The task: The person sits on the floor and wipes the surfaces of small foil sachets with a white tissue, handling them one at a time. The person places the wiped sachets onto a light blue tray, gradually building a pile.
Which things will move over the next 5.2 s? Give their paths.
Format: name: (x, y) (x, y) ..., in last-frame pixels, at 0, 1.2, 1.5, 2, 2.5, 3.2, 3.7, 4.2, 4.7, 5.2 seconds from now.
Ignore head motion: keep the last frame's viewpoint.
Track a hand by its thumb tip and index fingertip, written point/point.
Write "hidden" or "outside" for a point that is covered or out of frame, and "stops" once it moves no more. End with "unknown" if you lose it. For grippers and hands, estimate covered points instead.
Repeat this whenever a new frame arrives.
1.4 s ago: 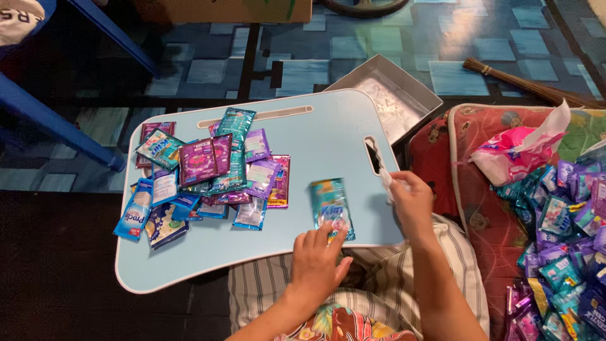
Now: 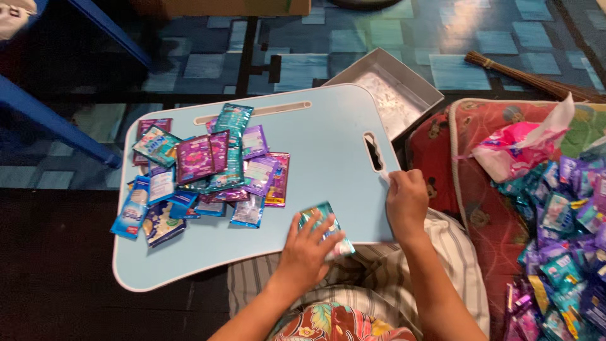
white tissue: (384, 177) (395, 207) (422, 218) (468, 275) outside outside outside outside (523, 299) (472, 267)
teal foil sachet: (327, 229) (172, 172) stops
teal foil sachet: hidden hidden hidden hidden hidden hidden (603, 226) (406, 125) (371, 133) (371, 132)
magenta foil sachet: hidden hidden hidden hidden hidden hidden (546, 243) (395, 154) (365, 155) (361, 150)
bunch of teal and purple sachets: hidden hidden hidden hidden hidden hidden (566, 162) (362, 88) (338, 104) (334, 104)
left hand: (338, 262)/(343, 235) (294, 171)/(277, 140) (381, 220)/(372, 178) (407, 186)/(391, 150) (510, 237)/(522, 198) (567, 269)/(552, 234) (571, 199)/(558, 179) (383, 117)/(367, 105) (353, 125)/(332, 112) (353, 115)/(347, 114)
right hand: (393, 179)/(391, 176) (400, 217)/(399, 213) (431, 226)/(428, 218) (470, 279)/(466, 271) outside outside outside outside/(603, 324) (540, 300)/(529, 286) (488, 271)/(477, 259)

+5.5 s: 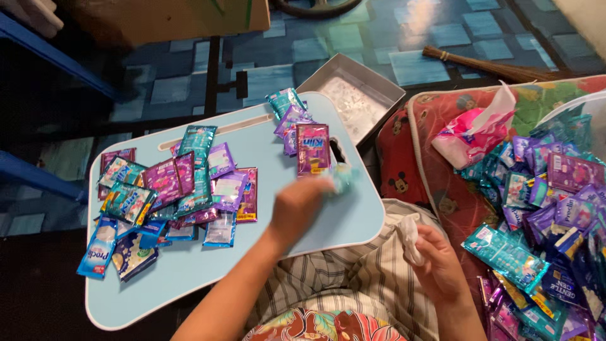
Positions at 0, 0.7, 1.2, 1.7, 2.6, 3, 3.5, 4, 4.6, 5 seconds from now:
white tissue: (409, 238) (322, 210) (307, 211) (330, 183) (305, 222) (286, 220) (319, 195) (343, 219) (315, 206) (346, 201)
teal foil sachet: (339, 180) (320, 203) (319, 204) (313, 214) (298, 222) (294, 218) (291, 223) (307, 228) (293, 230) (273, 235)
left hand: (315, 189)/(323, 184) (311, 270)/(315, 239) (308, 272)/(312, 241) (307, 261)/(311, 244) (294, 242)/(288, 217) (298, 250)/(281, 219) (297, 250)/(282, 218) (297, 236)/(309, 223) (299, 254)/(291, 228) (254, 250)/(262, 229)
right hand: (418, 239)/(411, 227) (325, 226)/(315, 205) (313, 224)/(306, 211) (338, 189)/(332, 181) (317, 234)/(306, 221) (298, 228)/(290, 218) (326, 200)/(320, 191) (348, 219)/(342, 209) (326, 210)/(319, 203) (349, 199)/(345, 190)

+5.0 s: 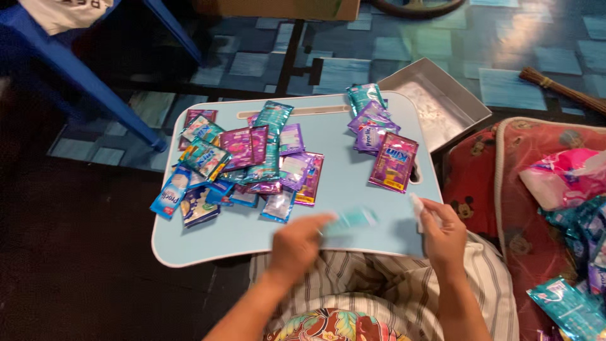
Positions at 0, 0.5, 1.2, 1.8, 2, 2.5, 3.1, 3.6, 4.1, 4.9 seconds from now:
white tissue: (417, 209) (414, 211) (411, 206) (407, 197) (412, 193) (377, 206) (376, 226) (414, 197) (435, 222) (367, 208)
teal foil sachet: (347, 224) (233, 151) stops
magenta foil sachet: (393, 162) (393, 162) (400, 197) (387, 217) (387, 219) (390, 215) (389, 214) (388, 221) (372, 217) (375, 213)
left hand: (317, 232)/(332, 215) (259, 170)/(240, 154) (388, 257)/(389, 219) (372, 276)/(377, 236) (371, 278)/(377, 238) (371, 278)/(373, 243) (370, 275)/(376, 239) (373, 260)/(378, 243) (353, 223)/(342, 214) (359, 232)/(344, 198)
right hand: (421, 208)/(418, 199) (419, 214)/(415, 202) (415, 214)/(412, 201) (411, 207)/(406, 196) (419, 198)/(413, 189) (391, 215)/(385, 201) (391, 229)/(385, 218) (421, 205)/(418, 197) (439, 221)/(438, 209) (378, 215)/(373, 205)

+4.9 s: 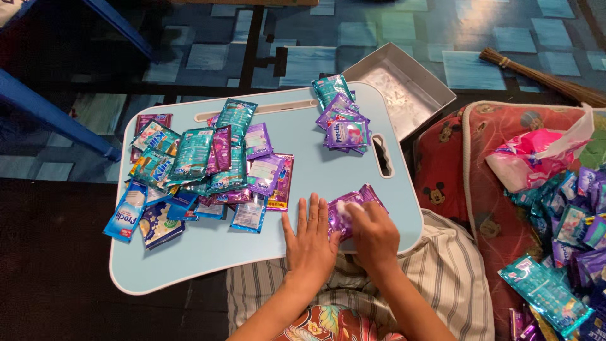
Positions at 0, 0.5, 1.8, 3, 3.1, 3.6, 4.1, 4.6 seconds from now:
white tissue: (344, 208) (373, 187) (393, 191) (392, 192) (390, 196) (402, 202) (346, 219) (364, 204)
magenta foil sachet: (352, 213) (351, 217) (246, 151) stops
purple Proclin sachet: (347, 134) (347, 134) (357, 140) (351, 214) (351, 214) (365, 217) stops
purple Proclin sachet: hidden hidden hidden (340, 192) (331, 191) (308, 213) stops
left hand: (338, 233)/(320, 200) (341, 235)/(329, 206) (339, 140)/(325, 127) (329, 203)/(324, 204) (324, 200)/(321, 203) (351, 223)/(358, 212) (349, 260)/(346, 236) (346, 256)/(353, 231)
right hand: (355, 215)/(350, 205) (381, 196)/(379, 188) (400, 196)/(397, 187) (395, 194)/(394, 183) (392, 197)/(391, 185) (402, 202)/(403, 190) (356, 241)/(350, 216) (376, 215)/(369, 201)

